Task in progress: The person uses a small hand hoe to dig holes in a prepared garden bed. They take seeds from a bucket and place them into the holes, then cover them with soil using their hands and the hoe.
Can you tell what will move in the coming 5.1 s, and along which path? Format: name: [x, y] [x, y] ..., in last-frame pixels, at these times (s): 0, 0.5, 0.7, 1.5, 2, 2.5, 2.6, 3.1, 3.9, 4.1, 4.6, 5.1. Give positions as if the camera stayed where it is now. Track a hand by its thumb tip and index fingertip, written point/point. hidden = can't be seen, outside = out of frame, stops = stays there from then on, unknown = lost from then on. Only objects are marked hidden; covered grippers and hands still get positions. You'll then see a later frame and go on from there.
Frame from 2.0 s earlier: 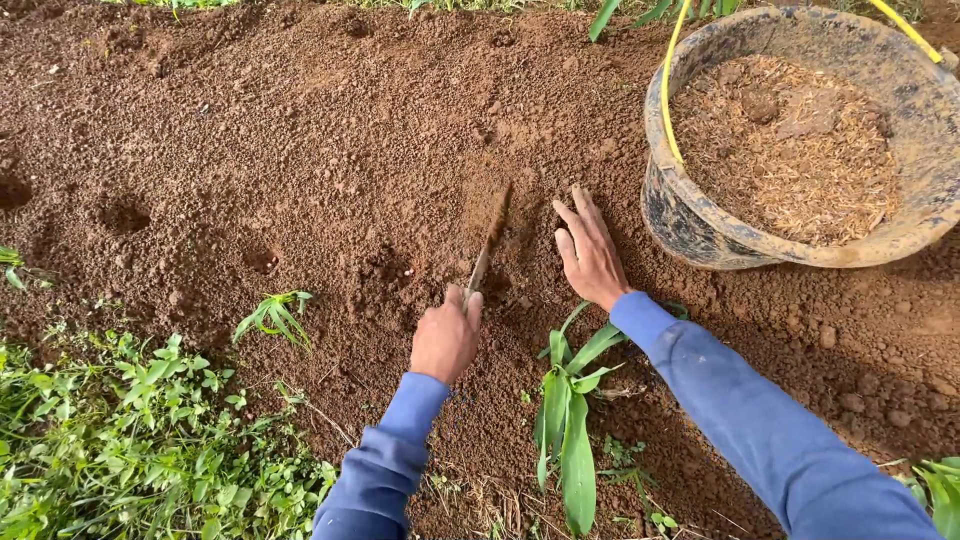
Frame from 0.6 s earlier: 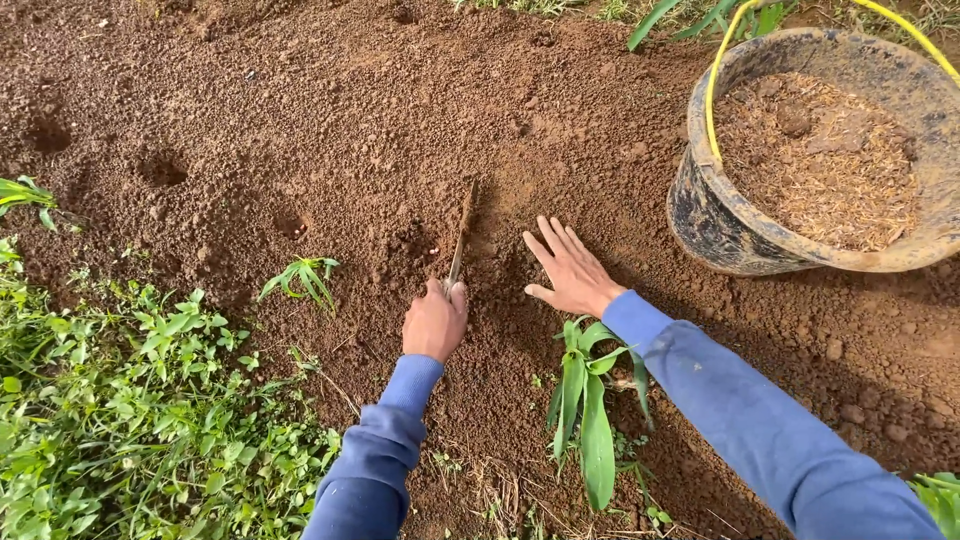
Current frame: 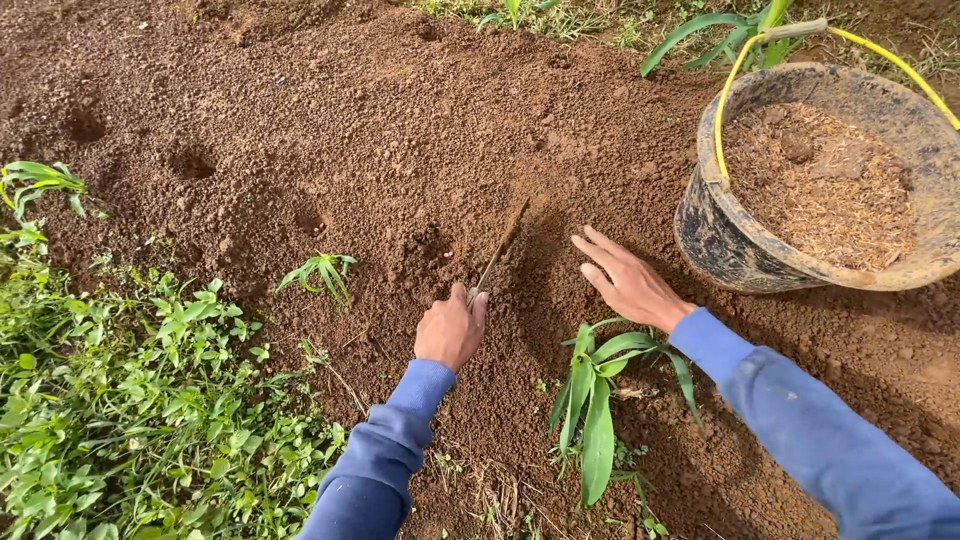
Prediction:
soil-stained metal digging knife: [494, 261] [368, 346] [351, 398] [401, 303] [430, 265] [441, 249] [444, 247] hidden hidden hidden [329, 180] [368, 213]
muddy black bucket with yellow handle: [825, 180] [815, 174] [820, 163] [520, 93] [497, 80] [472, 74] stops
left hand: [480, 295]/[467, 307] [378, 405]/[383, 420] [376, 456]/[384, 469] [385, 379]/[378, 346] [404, 306]/[403, 316] [424, 286]/[412, 264] [427, 280]/[417, 258] [476, 210]/[468, 229] [455, 243]/[449, 255] [459, 244]/[450, 260] [313, 219]/[300, 226] [366, 256]/[354, 260]
right hand: [583, 270]/[572, 246] [883, 246]/[800, 282] [908, 229]/[807, 263] [559, 144]/[563, 137] [542, 112]/[551, 124] [489, 229]/[472, 205] [487, 231]/[467, 206] [499, 229]/[485, 217] [495, 231]/[479, 212] [492, 229]/[477, 210] [469, 232]/[444, 217] [456, 211]/[434, 206]

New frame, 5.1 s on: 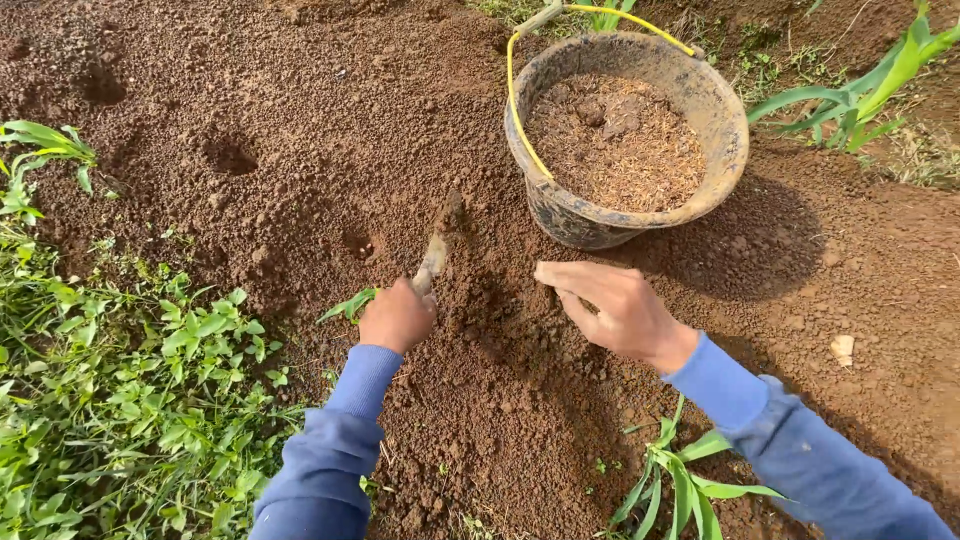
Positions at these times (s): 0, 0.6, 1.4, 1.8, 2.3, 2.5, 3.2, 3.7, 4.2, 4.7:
soil-stained metal digging knife: [435, 255] [435, 259] [441, 251] [443, 251] [440, 251] [441, 252] [462, 252] [523, 291] [516, 292] [525, 301]
left hand: [430, 305]/[410, 303] [425, 318]/[411, 314] [422, 310]/[412, 311] [422, 313]/[413, 312] [421, 310]/[413, 312] [422, 308]/[413, 310] [462, 297]/[456, 302] [513, 334]/[507, 346] [509, 332]/[501, 351] [513, 347]/[505, 355]
right hand: [565, 289]/[539, 279] [589, 198]/[595, 182] [641, 165]/[653, 153] [575, 274]/[578, 262] [561, 300]/[556, 283] [565, 297]/[560, 295] [568, 296]/[561, 287] [570, 308]/[571, 267] stops

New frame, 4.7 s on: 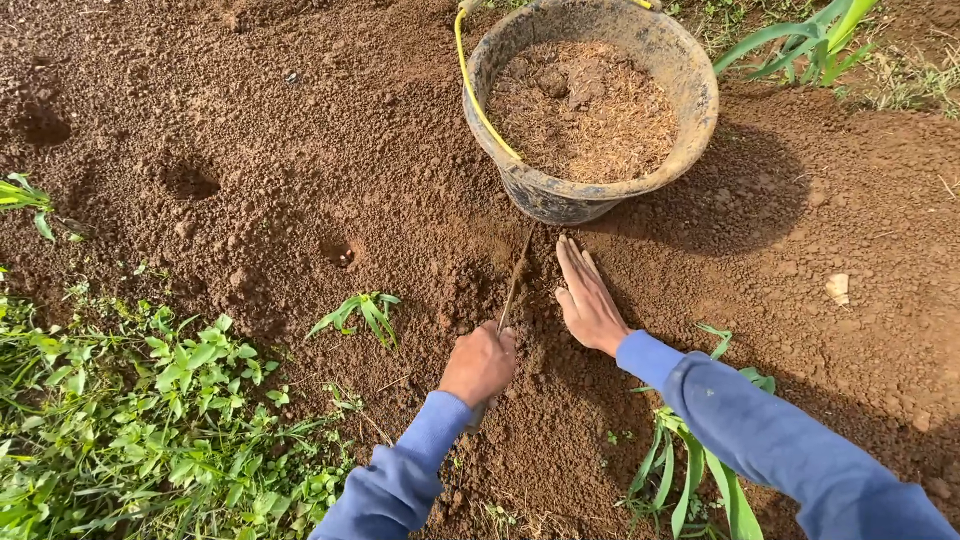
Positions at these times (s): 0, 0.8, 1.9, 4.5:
soil-stained metal digging knife: [513, 285] [475, 272] [411, 267] [291, 449]
muddy black bucket with yellow handle: [588, 106] [588, 106] [588, 106] [490, 54]
left hand: [507, 333]/[500, 342] [470, 322]/[464, 326] [419, 311]/[415, 322] [309, 520]/[289, 499]
right hand: [559, 290]/[556, 245] [546, 264]/[539, 240] [488, 296]/[443, 288] [492, 106]/[537, 101]

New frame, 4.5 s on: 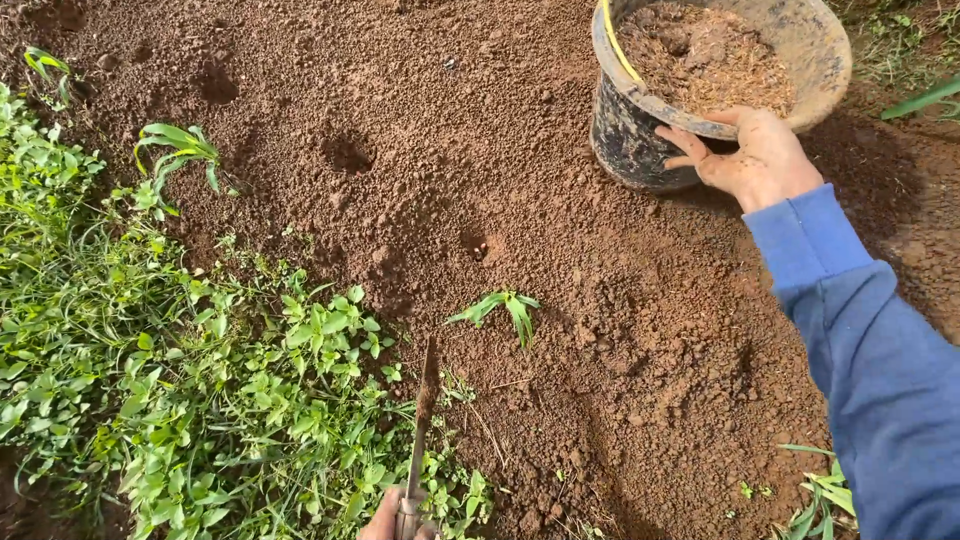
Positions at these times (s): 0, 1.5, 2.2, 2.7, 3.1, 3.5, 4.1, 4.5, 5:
soil-stained metal digging knife: [420, 438] [485, 244] [510, 203] [520, 217] [527, 226] [489, 200] [353, 192] [410, 202] [410, 204]
muddy black bucket with yellow handle: [711, 75] [669, 44] [663, 47] [659, 70] [658, 63] [656, 53] [654, 80] stops
left hand: [435, 513]/[415, 488] [473, 253]/[482, 271] [484, 184]/[496, 225] [561, 124]/[568, 164] [514, 225]/[524, 257] [430, 190]/[455, 231] [221, 214]/[258, 225] [363, 222]/[377, 228] [376, 236]/[390, 238]
right hand: [704, 131]/[737, 128] [671, 140]/[690, 143] [668, 138]/[678, 141] [662, 139]/[665, 157] [661, 138]/[658, 154] [662, 125]/[703, 156] [703, 131]/[721, 137] [729, 117]/[731, 134] [669, 62]/[691, 63]

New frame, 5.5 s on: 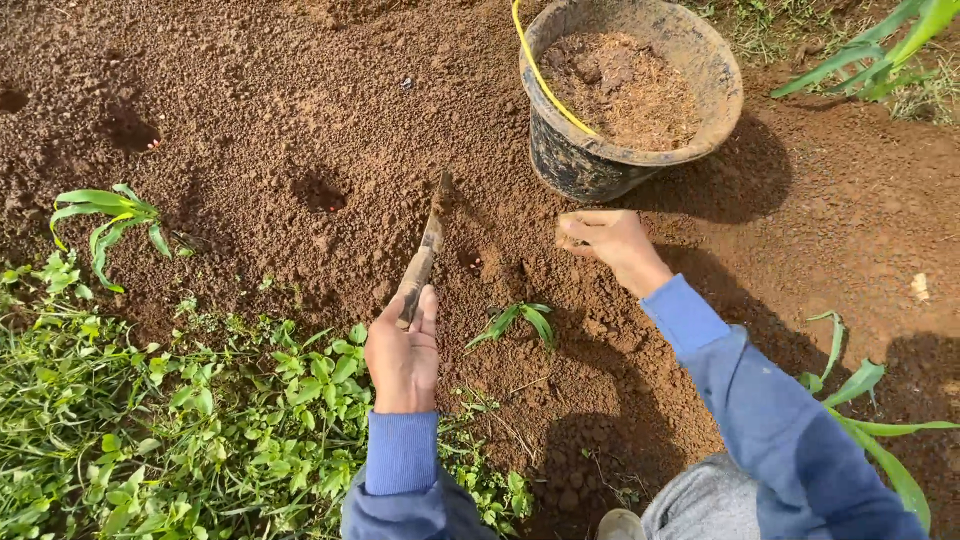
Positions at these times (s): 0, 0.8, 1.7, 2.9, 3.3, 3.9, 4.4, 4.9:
soil-stained metal digging knife: [426, 252] [428, 250] [450, 252] [469, 243] [457, 230] [488, 257] [466, 246] [454, 237]
left hand: [401, 309]/[405, 300] [406, 302]/[410, 293] [430, 284]/[441, 284] [471, 287]/[461, 299] [462, 280]/[451, 288] [478, 300]/[463, 305] [461, 290]/[442, 298] [449, 279]/[430, 285]
right hand: [559, 226]/[560, 218] [529, 277]/[526, 276] [537, 269]/[533, 264] [546, 267]/[551, 232] [551, 273]/[546, 240] [562, 266]/[545, 241] [541, 259]/[517, 250] [554, 287]/[520, 267]

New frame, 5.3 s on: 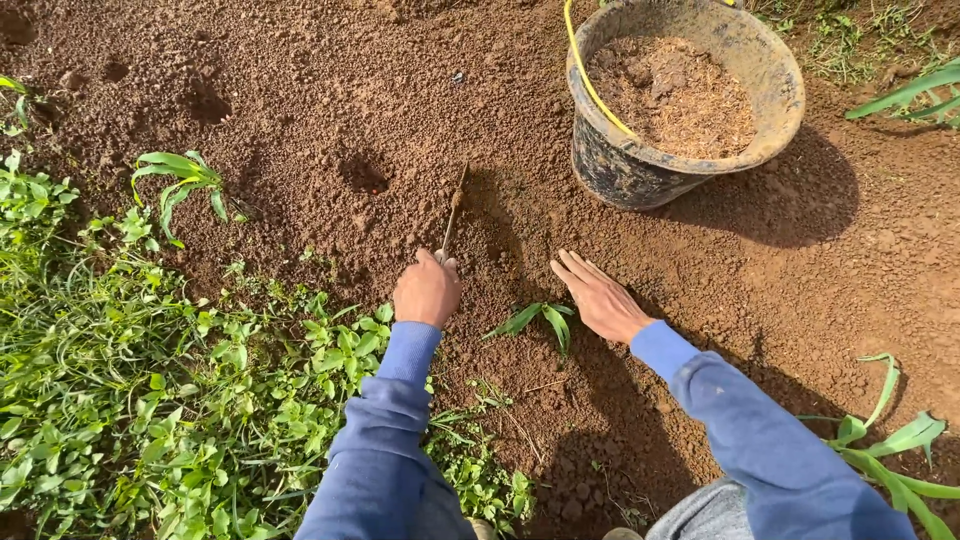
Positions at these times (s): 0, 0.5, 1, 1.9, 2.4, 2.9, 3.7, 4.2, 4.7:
soil-stained metal digging knife: [451, 222] [447, 219] [446, 224] [385, 223] [367, 246] [353, 225] [328, 217] [294, 218] [301, 231]
muddy black bucket with yellow handle: [682, 99] [682, 99] [682, 99] [617, 75] [491, 67] [492, 56] stops
left hand: [447, 263]/[433, 271] [444, 267]/[436, 274] [445, 278]/[438, 283] [407, 287]/[390, 266] [342, 312]/[345, 302] [322, 267]/[309, 276] [294, 256]/[287, 241] [244, 276]/[266, 247] [251, 275]/[278, 251]
right hand: [578, 289]/[551, 265] [564, 288]/[546, 264] [564, 263]/[563, 244] [636, 97]/[634, 122] [497, 101]/[501, 101] [516, 44]/[522, 12] [516, 91]/[522, 82] [526, 98]/[535, 106] [496, 76]/[501, 68]

